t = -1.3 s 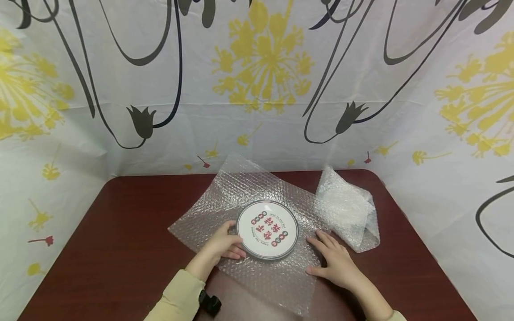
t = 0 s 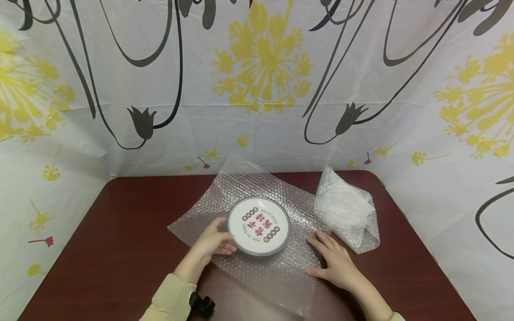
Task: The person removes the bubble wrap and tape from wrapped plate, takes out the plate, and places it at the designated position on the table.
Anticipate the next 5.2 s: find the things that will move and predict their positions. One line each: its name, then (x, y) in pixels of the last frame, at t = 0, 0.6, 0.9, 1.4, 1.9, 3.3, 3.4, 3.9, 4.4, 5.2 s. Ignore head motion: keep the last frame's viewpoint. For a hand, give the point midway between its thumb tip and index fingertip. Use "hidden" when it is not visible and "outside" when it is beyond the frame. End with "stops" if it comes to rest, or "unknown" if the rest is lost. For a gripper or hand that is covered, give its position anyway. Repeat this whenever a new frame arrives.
white plate with red characters: (259, 226) (242, 218) (233, 214) (221, 209) (210, 207) (175, 200) (172, 200) (161, 201) (151, 205) (146, 208)
left hand: (235, 227) (218, 223) (209, 221) (198, 218) (188, 218) (153, 219) (151, 219) (142, 222) (134, 227) (130, 230)

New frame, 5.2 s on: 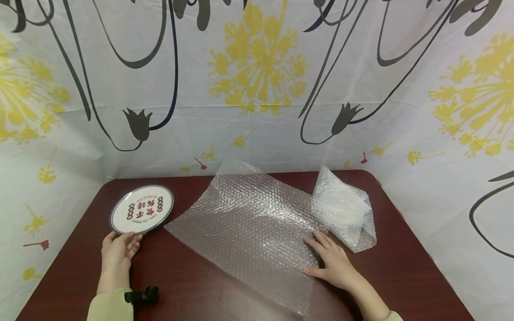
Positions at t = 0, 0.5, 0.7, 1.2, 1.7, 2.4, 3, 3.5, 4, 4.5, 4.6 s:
left hand: (127, 232) (129, 233) (130, 234) (134, 234) (141, 234) (153, 239) (159, 226) (184, 216) (217, 220) (238, 217) (241, 217)
right hand: (308, 255) (307, 254) (308, 254) (308, 254) (308, 254) (309, 256) (310, 254) (316, 248) (328, 238) (351, 226) (356, 224)

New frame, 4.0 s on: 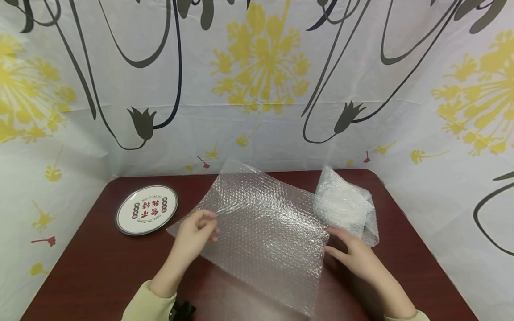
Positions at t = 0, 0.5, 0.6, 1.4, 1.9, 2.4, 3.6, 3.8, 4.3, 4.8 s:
left hand: (220, 220) (241, 217) (244, 217) (278, 210) (295, 211) (311, 213) (327, 220) (332, 224) (336, 226) (338, 225)
right hand: (331, 238) (354, 226) (359, 224) (377, 212) (381, 207) (382, 200) (378, 195) (377, 195) (377, 197) (376, 204)

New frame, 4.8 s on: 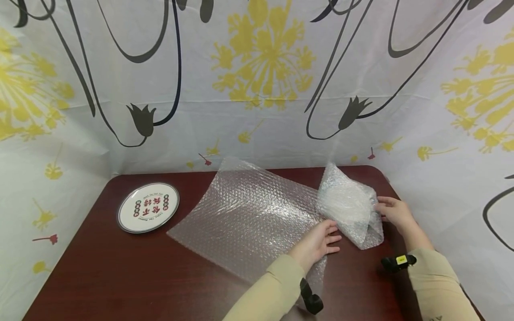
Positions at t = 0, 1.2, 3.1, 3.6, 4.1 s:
bubble-wrapped plate: (349, 204) (350, 204) (372, 203) stops
left hand: (342, 223) (340, 219) (359, 215) (362, 216) (356, 219)

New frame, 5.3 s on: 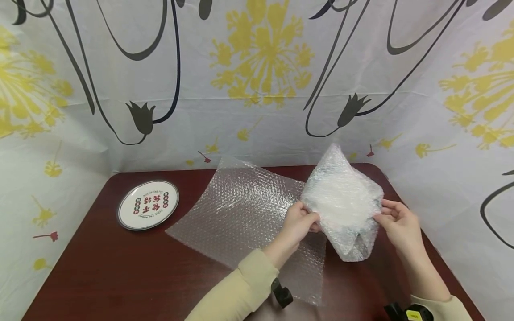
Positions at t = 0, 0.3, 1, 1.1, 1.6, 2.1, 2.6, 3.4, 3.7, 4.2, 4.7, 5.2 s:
bubble-wrapped plate: (341, 200) (333, 200) (303, 201) (299, 203) (284, 210) (274, 214) (272, 217) stops
left hand: (322, 216) (311, 216) (283, 217) (279, 218) (264, 226) (253, 230) (251, 232) (250, 233) (250, 234) (250, 234) (250, 233) (248, 229)
right hand: (383, 208) (372, 207) (342, 208) (337, 209) (321, 216) (311, 220) (307, 223) (304, 223) stops

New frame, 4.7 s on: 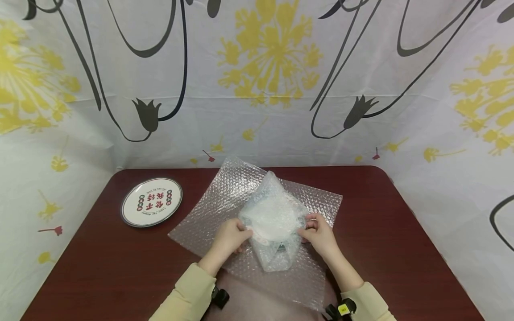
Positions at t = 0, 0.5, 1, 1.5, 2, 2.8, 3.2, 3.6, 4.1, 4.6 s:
left hand: (252, 234) (250, 229) (266, 226) (283, 229) (288, 232) (284, 224) (281, 223) (280, 222) (280, 220) (278, 218)

